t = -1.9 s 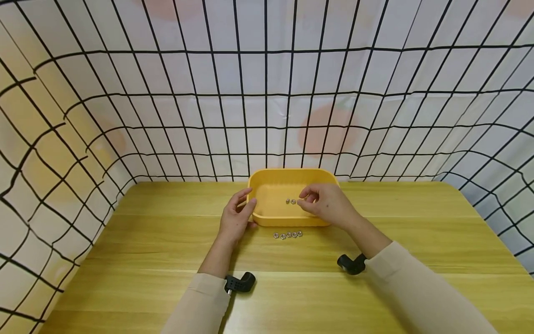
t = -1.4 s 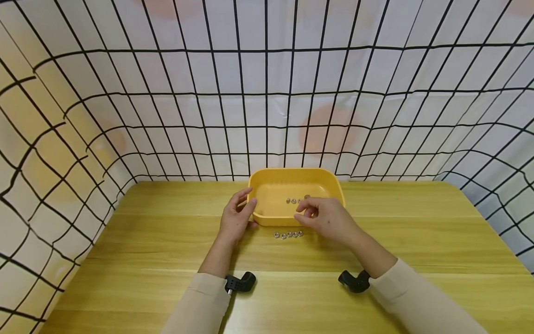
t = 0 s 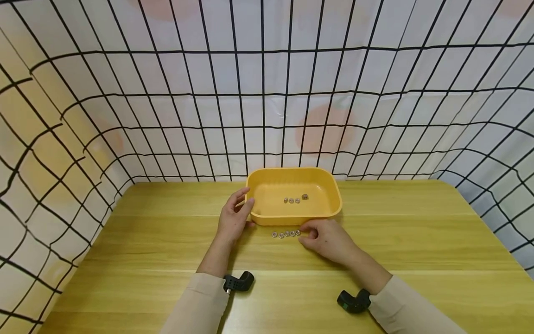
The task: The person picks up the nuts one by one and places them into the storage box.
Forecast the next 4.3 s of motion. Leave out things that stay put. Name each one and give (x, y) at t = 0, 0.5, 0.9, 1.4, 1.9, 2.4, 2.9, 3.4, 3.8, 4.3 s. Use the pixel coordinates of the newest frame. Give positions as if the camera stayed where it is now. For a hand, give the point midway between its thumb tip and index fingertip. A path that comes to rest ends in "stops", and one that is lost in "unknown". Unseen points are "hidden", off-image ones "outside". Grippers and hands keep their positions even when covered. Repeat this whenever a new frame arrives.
small silver hex nut: (298, 233) (298, 235) (299, 234) (300, 224) (299, 214) (300, 203) (300, 194) (295, 191) hidden hidden
right hand: (302, 236) (301, 239) (302, 238) (303, 230) (302, 218) (304, 207) (303, 197) (299, 193) (299, 191) (294, 190)

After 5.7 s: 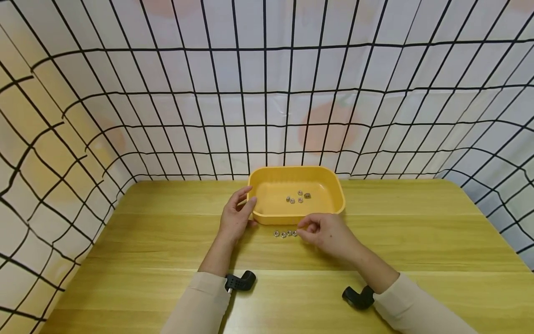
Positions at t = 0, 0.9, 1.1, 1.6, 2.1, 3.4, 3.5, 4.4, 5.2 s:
small silver hex nut: (295, 233) (295, 234) (296, 235) (296, 236) (297, 233) (301, 212) (302, 210) (299, 197) (296, 191)
right hand: (301, 232) (296, 237) (297, 239) (298, 240) (300, 237) (304, 215) (305, 212) (303, 199) (300, 191)

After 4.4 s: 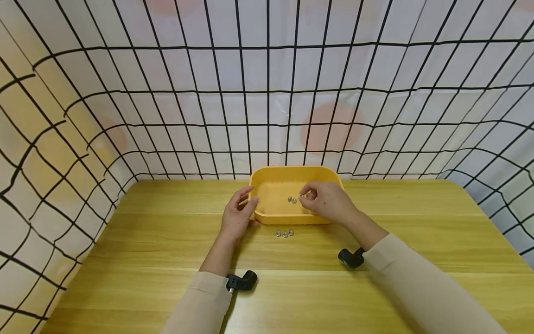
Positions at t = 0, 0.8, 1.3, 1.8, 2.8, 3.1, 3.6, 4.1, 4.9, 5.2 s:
small silver hex nut: (301, 197) (299, 191) (284, 187) stops
right hand: (304, 199) (302, 191) (299, 186) (299, 187) (289, 212) (289, 223) (296, 236) (298, 237) (292, 239) (294, 240)

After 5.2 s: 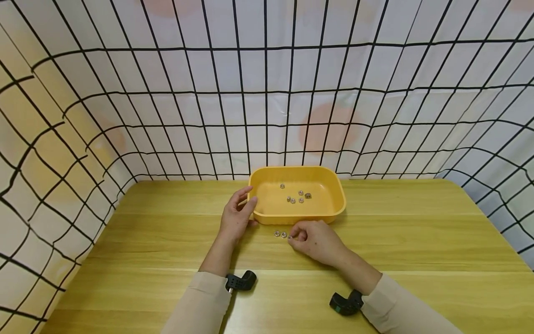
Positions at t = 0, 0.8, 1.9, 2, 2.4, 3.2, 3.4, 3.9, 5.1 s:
small silver hex nut: (290, 238) (287, 238) (295, 223) (297, 219) (300, 211) (299, 202) (299, 200) (300, 197) (301, 193)
right hand: (293, 240) (291, 241) (299, 227) (300, 224) (303, 215) (302, 204) (302, 203) (302, 200) (303, 196)

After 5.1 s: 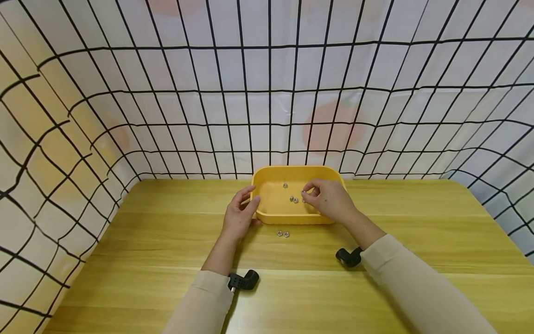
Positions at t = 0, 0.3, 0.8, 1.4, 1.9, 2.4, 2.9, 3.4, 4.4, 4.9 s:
small silver hex nut: (287, 235) (287, 235) (287, 235) (287, 235) (287, 235) (287, 235) (286, 236) (285, 237) (291, 227) (297, 213)
right hand: (306, 196) (306, 194) (308, 190) (301, 205) (293, 231) (292, 238) (288, 239) (288, 241) (293, 231) (299, 216)

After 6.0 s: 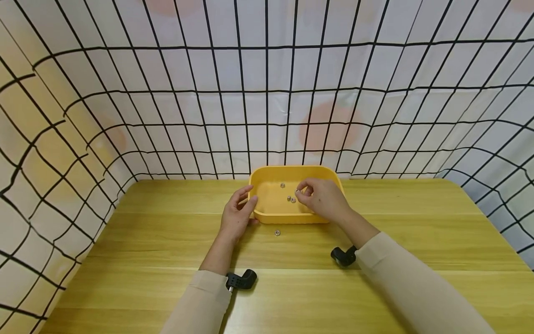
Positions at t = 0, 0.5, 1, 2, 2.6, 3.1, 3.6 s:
right hand: (300, 194) (300, 190) (301, 189) (302, 182) (285, 203) (279, 222) (281, 237)

